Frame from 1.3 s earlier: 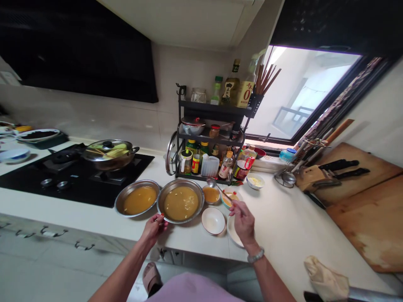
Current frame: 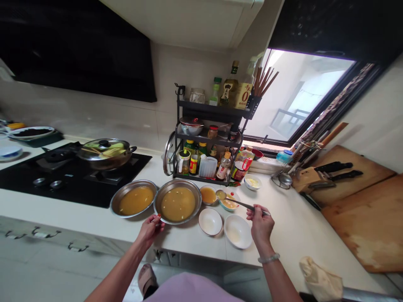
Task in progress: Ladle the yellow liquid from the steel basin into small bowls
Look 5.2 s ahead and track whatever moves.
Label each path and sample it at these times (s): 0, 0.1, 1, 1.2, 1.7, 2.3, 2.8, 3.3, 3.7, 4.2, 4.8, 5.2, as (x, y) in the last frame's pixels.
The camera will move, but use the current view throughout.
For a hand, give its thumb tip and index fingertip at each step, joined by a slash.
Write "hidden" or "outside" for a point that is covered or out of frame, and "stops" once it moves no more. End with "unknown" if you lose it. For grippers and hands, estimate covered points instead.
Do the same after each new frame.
small steel ladle: (236, 201) (229, 199) (238, 199) (239, 206) (242, 205) (226, 196) (203, 197) (243, 205) (243, 208) (242, 205) (210, 197) (213, 190)
right hand: (255, 203)/(255, 205) (249, 200)/(248, 202) (249, 205)/(247, 204) (251, 209)/(249, 209) (260, 208)/(259, 210) (246, 197)/(245, 199) (217, 208)/(212, 205) (253, 208)/(252, 209) (259, 210)/(258, 212) (260, 208)/(259, 210) (225, 198)/(224, 197) (228, 206)/(224, 202)

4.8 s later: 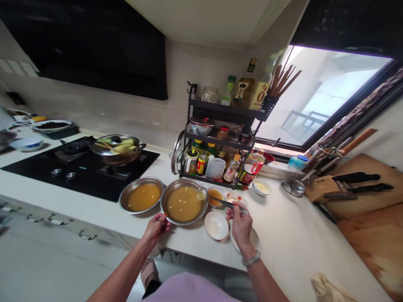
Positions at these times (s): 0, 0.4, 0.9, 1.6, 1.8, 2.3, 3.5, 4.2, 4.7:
small steel ladle: (218, 200) (222, 194) (248, 212) (251, 211) (247, 208) (218, 198) (250, 212) (249, 209) (218, 198)
right hand: (235, 203)/(233, 202) (238, 212)/(233, 208) (262, 217)/(260, 217) (271, 217)/(270, 218) (268, 213)/(267, 214) (233, 203)/(231, 201) (268, 216)/(267, 218) (269, 214)/(268, 216) (234, 202)/(233, 202)

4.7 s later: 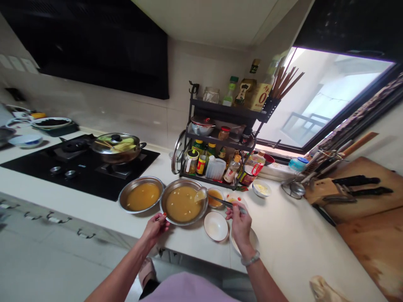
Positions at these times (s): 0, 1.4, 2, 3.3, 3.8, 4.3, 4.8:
small steel ladle: (218, 199) (251, 215) (248, 209) (251, 209) (249, 214) (250, 211) (220, 204)
right hand: (235, 203)/(233, 203) (270, 221)/(269, 222) (268, 216)/(267, 217) (261, 217)/(259, 215) (268, 219)/(266, 220) (270, 216)/(268, 217) (236, 208)/(233, 207)

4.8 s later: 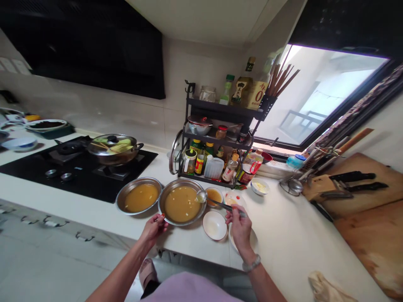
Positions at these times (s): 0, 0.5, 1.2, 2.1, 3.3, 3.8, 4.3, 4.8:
small steel ladle: (218, 203) (237, 201) (246, 214) (239, 204) (247, 212) (248, 213) (244, 208) (212, 204)
right hand: (234, 207)/(231, 206) (249, 215)/(245, 210) (264, 218)/(263, 220) (260, 209)/(258, 211) (258, 219)/(255, 217) (267, 218)/(266, 219) (263, 212)/(262, 213) (226, 214)/(221, 209)

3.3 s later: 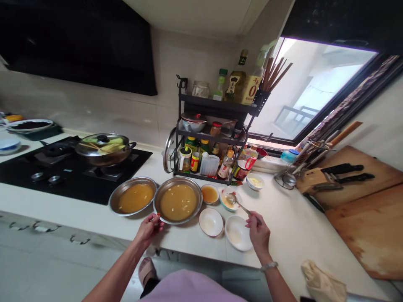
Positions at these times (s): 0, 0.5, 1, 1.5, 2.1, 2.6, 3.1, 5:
small steel ladle: (242, 207) (244, 208) (239, 203) (207, 201) (244, 205) (243, 209) (241, 203) (253, 208)
right hand: (252, 214)/(250, 212) (261, 212)/(261, 213) (257, 207)/(257, 208) (221, 210)/(216, 206) (252, 215)/(249, 212) (260, 210)/(258, 213) (260, 207)/(259, 208) (264, 220)/(258, 216)

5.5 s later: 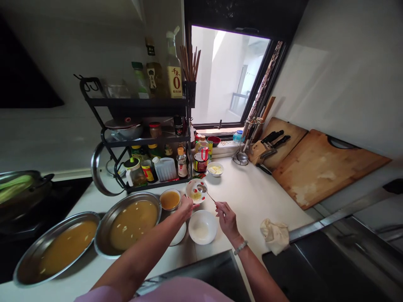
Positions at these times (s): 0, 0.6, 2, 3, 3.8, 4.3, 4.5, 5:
small steel ladle: (211, 197) (211, 201) (154, 218) (179, 204) (174, 206) (149, 214) (135, 218) (164, 209)
right hand: (220, 208)/(213, 205) (226, 198)/(224, 201) (168, 230)/(158, 227) (188, 210)/(186, 208) (187, 205)/(191, 206) (159, 218)/(167, 217) (142, 232)/(145, 228) (170, 217)/(175, 212)

